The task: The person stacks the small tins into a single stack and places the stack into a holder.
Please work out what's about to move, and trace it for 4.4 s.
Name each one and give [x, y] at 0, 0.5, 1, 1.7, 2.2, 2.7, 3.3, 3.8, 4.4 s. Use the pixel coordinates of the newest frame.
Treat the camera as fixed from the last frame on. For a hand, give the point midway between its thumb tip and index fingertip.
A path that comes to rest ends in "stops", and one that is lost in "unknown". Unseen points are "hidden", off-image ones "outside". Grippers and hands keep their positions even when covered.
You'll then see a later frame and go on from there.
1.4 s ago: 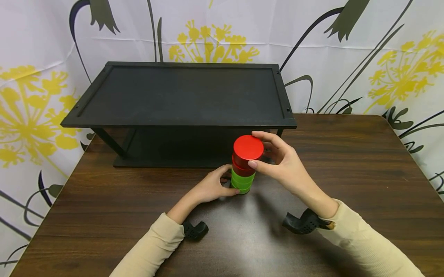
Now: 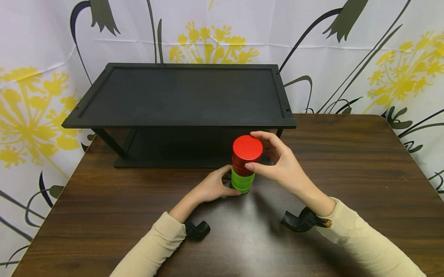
red round tin: [247, 152] [247, 153] [246, 153] [246, 153] [247, 151] [250, 143] [255, 122] [258, 97] [257, 71]
stack of green and red tins: [243, 178] [243, 178] [243, 178] [243, 178] [243, 177] [245, 172] [246, 161] [247, 146] [247, 130]
left hand: [232, 179] [232, 179] [231, 179] [231, 179] [231, 179] [233, 178] [233, 173] [232, 162] [232, 149]
right hand: [240, 150] [240, 149] [240, 149] [240, 150] [241, 147] [243, 139] [247, 116] [251, 90] [249, 72]

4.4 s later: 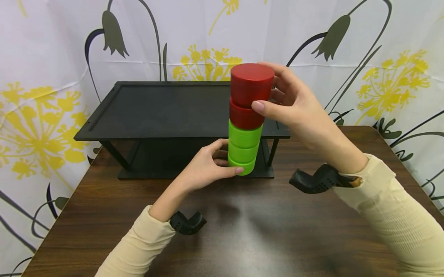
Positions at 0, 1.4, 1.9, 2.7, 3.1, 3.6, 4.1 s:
red round tin: [251, 85] [244, 38] [243, 39] [240, 42] stops
stack of green and red tins: [245, 138] [241, 95] [240, 92] stops
left hand: [231, 156] [229, 119] [228, 115] [227, 114] [227, 115] [225, 113] [216, 110]
right hand: [245, 86] [239, 49] [237, 49] [234, 53] [232, 55] [233, 54] [257, 48]

